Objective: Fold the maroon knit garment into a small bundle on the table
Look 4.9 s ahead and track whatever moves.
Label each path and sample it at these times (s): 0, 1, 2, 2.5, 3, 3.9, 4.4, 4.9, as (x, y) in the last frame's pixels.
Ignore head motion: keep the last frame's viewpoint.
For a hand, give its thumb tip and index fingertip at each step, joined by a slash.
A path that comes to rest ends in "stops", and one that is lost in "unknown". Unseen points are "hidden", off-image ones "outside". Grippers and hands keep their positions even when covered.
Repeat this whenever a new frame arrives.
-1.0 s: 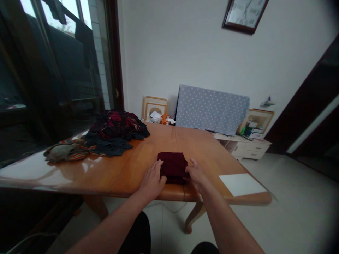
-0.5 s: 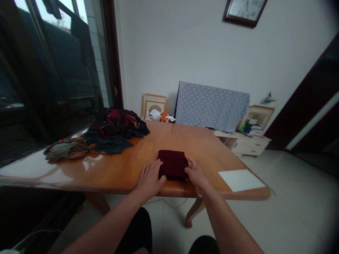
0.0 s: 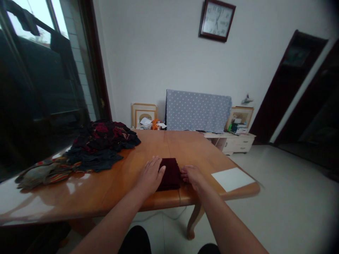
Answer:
maroon knit garment: (169, 174) (166, 171) (161, 179) (159, 169) (168, 175) (162, 182) stops
left hand: (164, 170)/(163, 161) (178, 192)/(176, 169) (153, 168)/(159, 166) (157, 164)/(157, 158) (177, 183)/(174, 174) (140, 176)/(141, 171) (140, 172)/(140, 172) (140, 170)/(140, 172)
right hand: (182, 169)/(182, 171) (178, 167)/(178, 171) (174, 174)/(171, 164) (173, 167)/(175, 161) unknown

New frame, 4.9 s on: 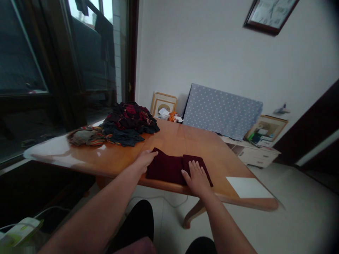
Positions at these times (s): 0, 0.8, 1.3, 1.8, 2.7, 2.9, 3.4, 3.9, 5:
maroon knit garment: (176, 169) (177, 168) (180, 167) (181, 167) (192, 170) (195, 171) (200, 171) (198, 171) (195, 171)
left hand: (160, 153)/(160, 154) (160, 155)/(159, 155) (159, 153)/(158, 153) (155, 151)/(155, 150) (183, 149)/(181, 150) (189, 153)/(187, 153) (195, 155)/(191, 159) (194, 168)/(193, 160) (198, 173)/(193, 160)
right hand: (185, 170)/(189, 161) (184, 174)/(191, 162) (212, 164)/(209, 165) (225, 169)/(222, 166) (225, 173)/(221, 168) (227, 174)/(222, 170) (226, 176)/(221, 171) (224, 174)/(220, 170) (202, 169)/(206, 168)

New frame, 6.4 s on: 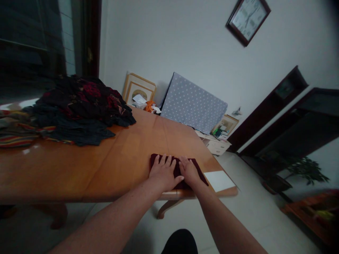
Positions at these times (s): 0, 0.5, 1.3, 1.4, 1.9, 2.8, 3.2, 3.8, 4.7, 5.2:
right hand: (181, 164)/(179, 159) (180, 163)/(179, 158) (180, 163)/(179, 157) (180, 163)/(179, 157) (192, 160)/(187, 155) (190, 181)/(187, 185) (210, 179)/(209, 183) (196, 189)/(194, 182) (193, 183)/(190, 181) (185, 170)/(188, 164)

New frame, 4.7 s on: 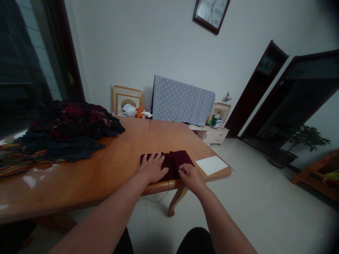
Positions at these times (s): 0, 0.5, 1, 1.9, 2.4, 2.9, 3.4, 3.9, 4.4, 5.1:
right hand: (181, 172)/(179, 171) (173, 162)/(176, 157) (177, 157)/(176, 159) (176, 159)/(176, 160) (173, 160)/(173, 162) (176, 152)/(176, 155) (170, 159)/(170, 153) (170, 160)/(169, 153) (171, 161)/(171, 153) (200, 164)/(199, 168)

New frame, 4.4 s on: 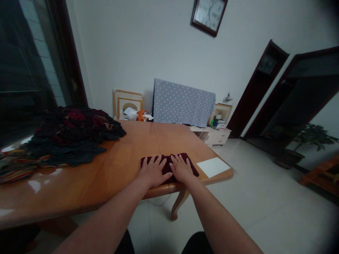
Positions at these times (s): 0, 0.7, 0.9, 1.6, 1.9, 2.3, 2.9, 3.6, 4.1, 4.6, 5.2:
maroon knit garment: (169, 167) (173, 168) (171, 167) (169, 169) (168, 169) (158, 170) (146, 169) (153, 171) (154, 169) stops
left hand: (172, 174)/(167, 161) (167, 170)/(166, 162) (170, 177)/(169, 167) (174, 186)/(175, 172) (169, 182)/(167, 170) (154, 188)/(155, 177) (132, 189)/(138, 181) (136, 182)/(150, 167) (146, 177)/(152, 169) (146, 183)/(152, 173) (148, 181)/(151, 172)
right hand: (171, 164)/(172, 156) (201, 167)/(200, 170) (194, 169)/(197, 174) (190, 168)/(194, 164) (189, 166)/(192, 160) (169, 167)/(170, 157) (147, 181)/(144, 173) (178, 176)/(176, 170) (164, 183)/(167, 169) (172, 179)/(170, 171) (167, 183)/(164, 179)

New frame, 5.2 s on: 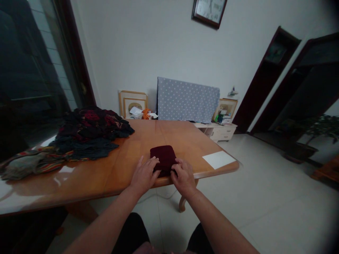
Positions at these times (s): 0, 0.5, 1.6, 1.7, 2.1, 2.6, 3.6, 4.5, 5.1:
maroon knit garment: (164, 159) (164, 160) (164, 160) (164, 161) (161, 161) (161, 161) (152, 160) (159, 164) (155, 166)
left hand: (158, 170)/(161, 163) (158, 170)/(161, 163) (156, 178)/(162, 168) (156, 179)/(162, 168) (150, 171)/(154, 164) (159, 151)/(153, 153) (143, 157)/(143, 155) unknown
right hand: (175, 172)/(173, 169) (177, 172)/(173, 167) (180, 174)/(176, 170) (179, 173)/(176, 169) (165, 167)/(161, 162) (166, 168)/(161, 163) (174, 173)/(174, 164) (176, 165)/(174, 161) (151, 177)/(150, 161)

